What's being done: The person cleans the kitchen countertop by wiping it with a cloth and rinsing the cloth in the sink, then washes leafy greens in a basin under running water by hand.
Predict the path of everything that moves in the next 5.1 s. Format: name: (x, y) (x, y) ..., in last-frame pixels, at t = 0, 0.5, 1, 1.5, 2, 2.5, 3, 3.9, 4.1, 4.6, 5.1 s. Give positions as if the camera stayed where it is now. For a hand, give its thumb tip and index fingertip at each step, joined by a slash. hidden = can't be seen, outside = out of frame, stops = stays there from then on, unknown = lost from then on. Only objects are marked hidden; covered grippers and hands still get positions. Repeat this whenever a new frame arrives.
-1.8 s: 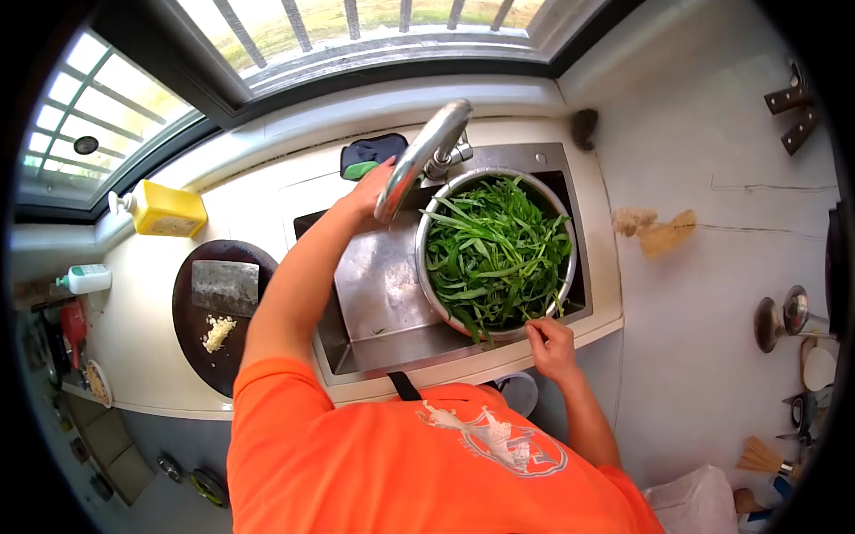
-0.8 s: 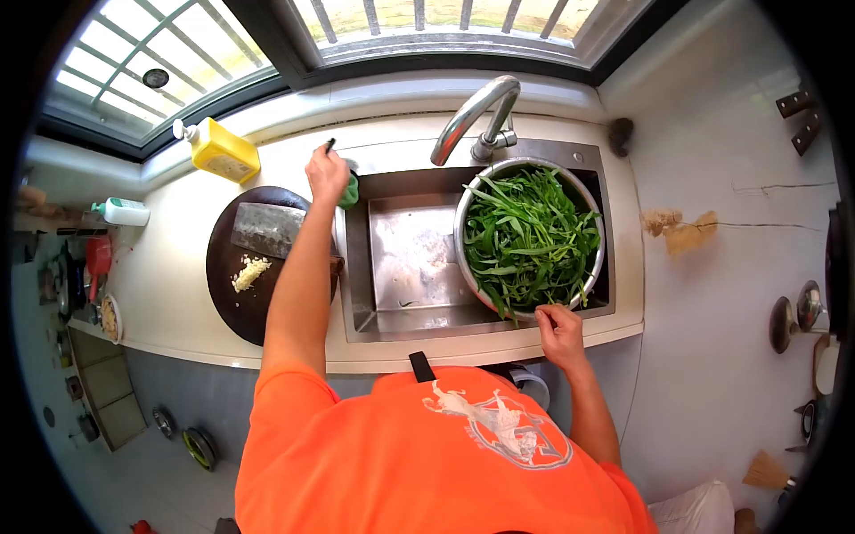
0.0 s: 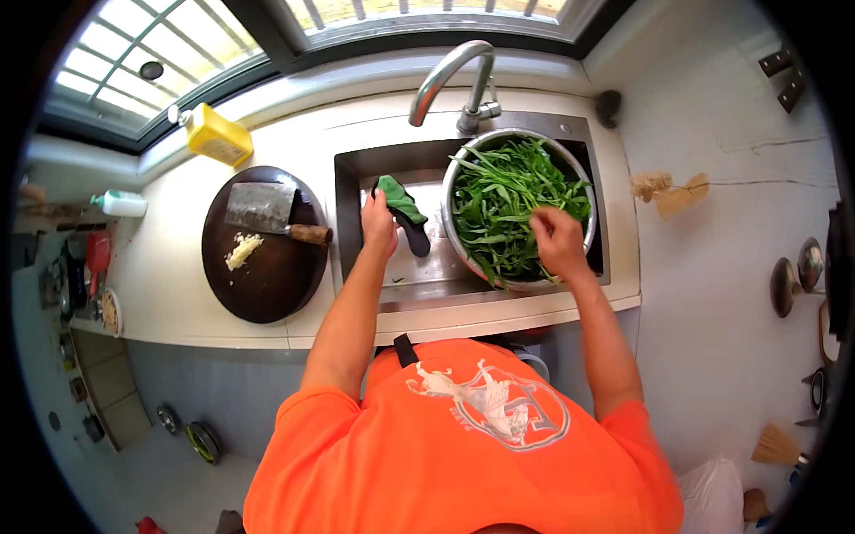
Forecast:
green and dark grey cloth: (402, 210) (379, 207) (403, 198) (404, 192) (388, 194) (398, 199) (397, 199) (397, 207) (404, 199) (400, 197) (419, 206)
left hand: (378, 189)/(389, 185) (363, 203)/(369, 194) (399, 192)/(399, 187) (401, 188)/(400, 179) (377, 195)/(372, 179) (392, 192)/(402, 193) (386, 194)/(392, 192) (381, 185)/(392, 185) (385, 186)/(389, 186) (385, 212)/(390, 216) (396, 184)/(407, 185)
right hand: (535, 220)/(535, 214) (504, 102)/(487, 83) (453, 171)/(455, 172) (416, 187)/(405, 195) (401, 190)/(397, 187) (376, 212)/(390, 216) (385, 199)/(387, 185) (376, 177)/(391, 188) (392, 166)/(393, 181) (386, 161)/(387, 170) (389, 161)/(407, 175)

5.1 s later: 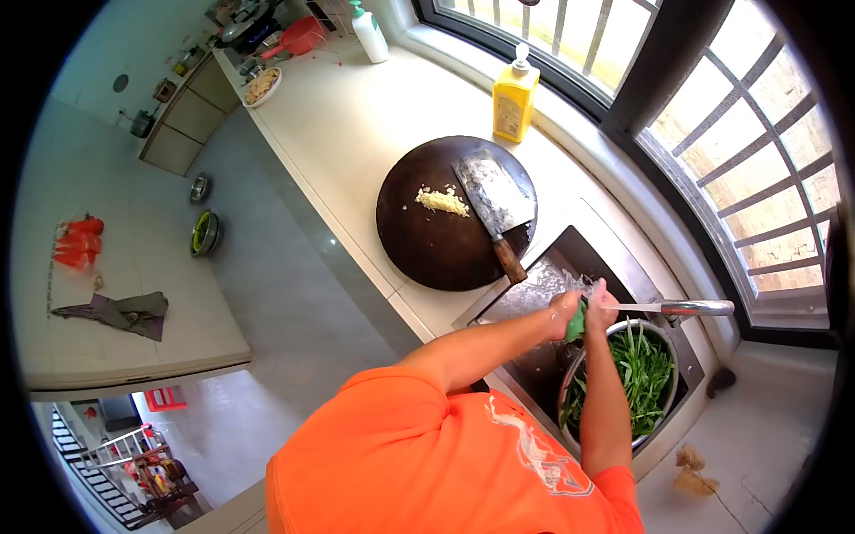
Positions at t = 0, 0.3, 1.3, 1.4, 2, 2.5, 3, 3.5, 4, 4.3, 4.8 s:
green and dark grey cloth: (576, 320) (574, 320) (575, 321) (576, 312) (579, 306) (577, 311) (579, 312) (581, 298) (576, 301) (576, 303) (567, 303)
left hand: (583, 293)/(588, 302) (580, 299)/(585, 292) (579, 296)/(588, 301) (576, 289)/(583, 295) (586, 290)/(589, 290) (567, 273)/(570, 278) (582, 281)/(595, 296) (581, 275)/(592, 278) (572, 272)/(575, 267) (578, 271)/(585, 285) (571, 269)/(581, 286)
right hand: (599, 277)/(593, 294) (587, 289)/(579, 289) (598, 277)/(594, 303) (590, 277)/(586, 302) (594, 278)/(579, 284) (593, 292)/(588, 294) (605, 283)/(601, 300) (567, 317)/(571, 324) (606, 292)/(598, 292) (564, 293)/(558, 309) (580, 285)/(579, 292)

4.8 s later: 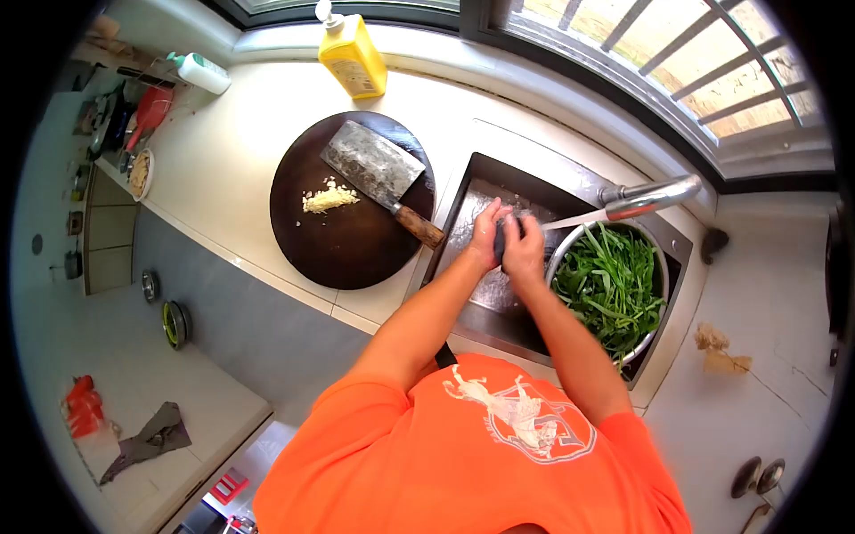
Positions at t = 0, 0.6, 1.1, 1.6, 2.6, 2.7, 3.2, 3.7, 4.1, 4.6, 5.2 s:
green and dark grey cloth: (504, 238) (514, 233) (519, 230) (516, 240) (476, 250) (472, 252) (493, 242) (516, 231) (524, 236) (525, 277) (304, 186)
left hand: (494, 199)/(514, 210) (504, 209)/(519, 218) (535, 219)/(531, 205) (522, 206)/(522, 227) (509, 220)/(508, 241) (508, 228)/(508, 246) (515, 288)/(523, 276) (500, 324)/(484, 310) (468, 329)/(456, 315) (322, 309)/(322, 299) (211, 251)/(216, 250)
right hand: (507, 216)/(511, 222) (525, 206)/(528, 227) (561, 240)/(560, 245) (655, 191)/(671, 191) (578, 253)/(583, 248) (538, 274)/(543, 271) (515, 273)/(503, 266) (505, 259)/(504, 268) (505, 254)/(509, 262) (505, 265)/(499, 278) (219, 224)/(228, 208)

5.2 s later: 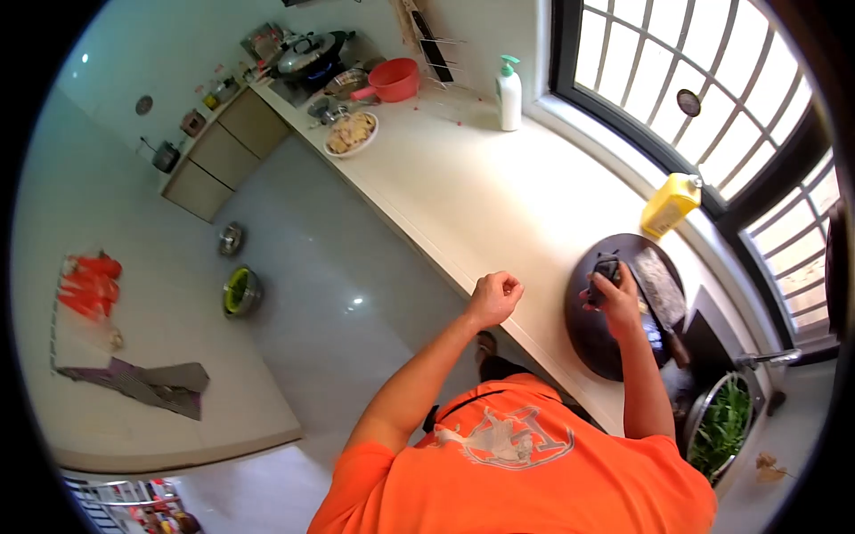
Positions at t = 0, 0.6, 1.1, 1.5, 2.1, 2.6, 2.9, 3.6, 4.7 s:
green and dark grey cloth: (604, 278) (499, 149) (483, 133) stops
red plastic water scoop: (393, 80) (393, 80) (393, 80) (395, 79) (366, 66) (526, 200) (663, 304) (749, 417) (715, 393)
left hand: (520, 285)/(515, 286) (393, 155)/(394, 157) (351, 93)/(351, 101) (361, 88)/(363, 92) (342, 96)/(349, 95) (488, 250)/(506, 250) (632, 352)/(634, 355) (716, 451)/(723, 435) (689, 463)/(688, 452)
right hand: (598, 276)/(601, 267) (496, 163)/(510, 163) (517, 268)/(517, 278) (512, 309)/(512, 318) (531, 353)/(530, 358) (570, 446)/(569, 448) (606, 473)/(601, 473) (678, 481)/(675, 483) (776, 384)/(774, 385)

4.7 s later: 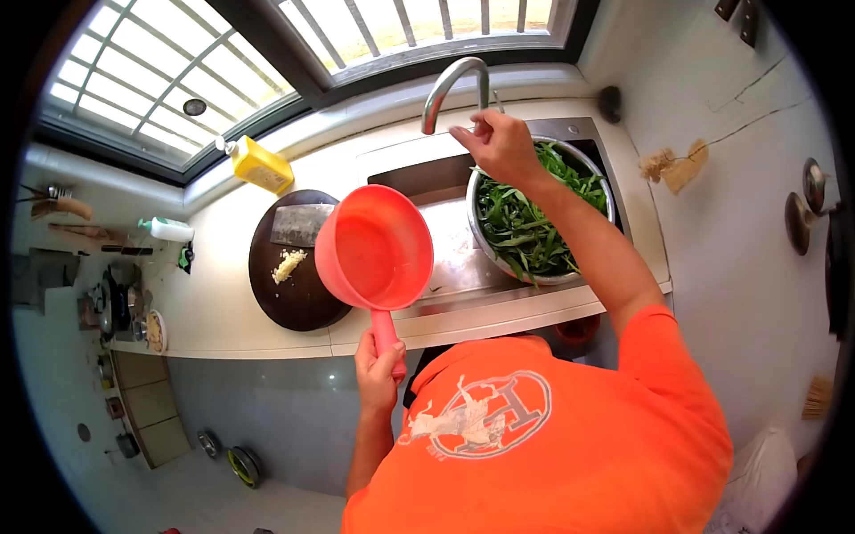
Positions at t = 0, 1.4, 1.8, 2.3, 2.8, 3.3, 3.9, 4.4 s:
red plastic water scoop: (375, 250) (389, 186) (353, 149) (356, 153) stops
round steel basin: (541, 211) (541, 211) (541, 211) (541, 211) (541, 211) (536, 207) (520, 213) (477, 218)
chrome faucet lever: (498, 104) (502, 120) hidden hidden hidden (509, 118) stops
left hand: (398, 345)/(392, 333) (381, 257)/(393, 248) (350, 201)/(362, 194) (361, 197)/(367, 201) (361, 200)/(343, 204) (469, 230)/(451, 215) (463, 246)/(455, 246) (423, 248)/(402, 243)
right hand: (456, 133)/(474, 130) (512, 135)/(502, 113) (532, 178)/(536, 157) (506, 229)/(520, 194) (517, 237)/(519, 199) (556, 202)/(569, 180) (504, 242)/(520, 204) (474, 259)/(486, 225)

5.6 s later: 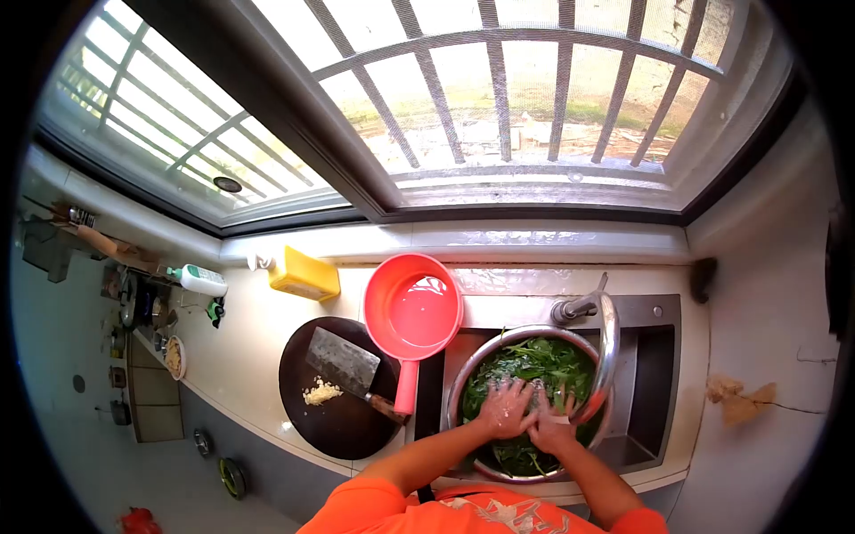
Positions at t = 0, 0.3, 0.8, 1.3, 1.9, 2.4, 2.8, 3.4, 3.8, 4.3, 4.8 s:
bunch of leafy greens: (526, 394) (530, 391) (534, 401) (533, 452) (534, 410) (538, 432) (537, 428) (532, 405) (535, 459) (532, 426) (537, 408)
left hand: (532, 413)/(532, 381) (535, 427)/(541, 388) (517, 430)/(524, 393) (512, 441)/(518, 416) (512, 432)/(516, 381) (520, 428)/(524, 408) (512, 430)/(518, 408) (507, 419)/(514, 385) (523, 445)/(522, 426) (507, 447)/(507, 395) (509, 410)/(515, 396)
right hand: (527, 428)/(540, 394) (525, 439)/(542, 399) (545, 426)/(547, 401) (555, 454)/(564, 441) (532, 438)/(546, 398) (550, 434)/(552, 413) (552, 428)/(562, 409) (548, 420)/(549, 392) (545, 456)/(556, 439) (535, 451)/(558, 409) (544, 425)/(548, 408)

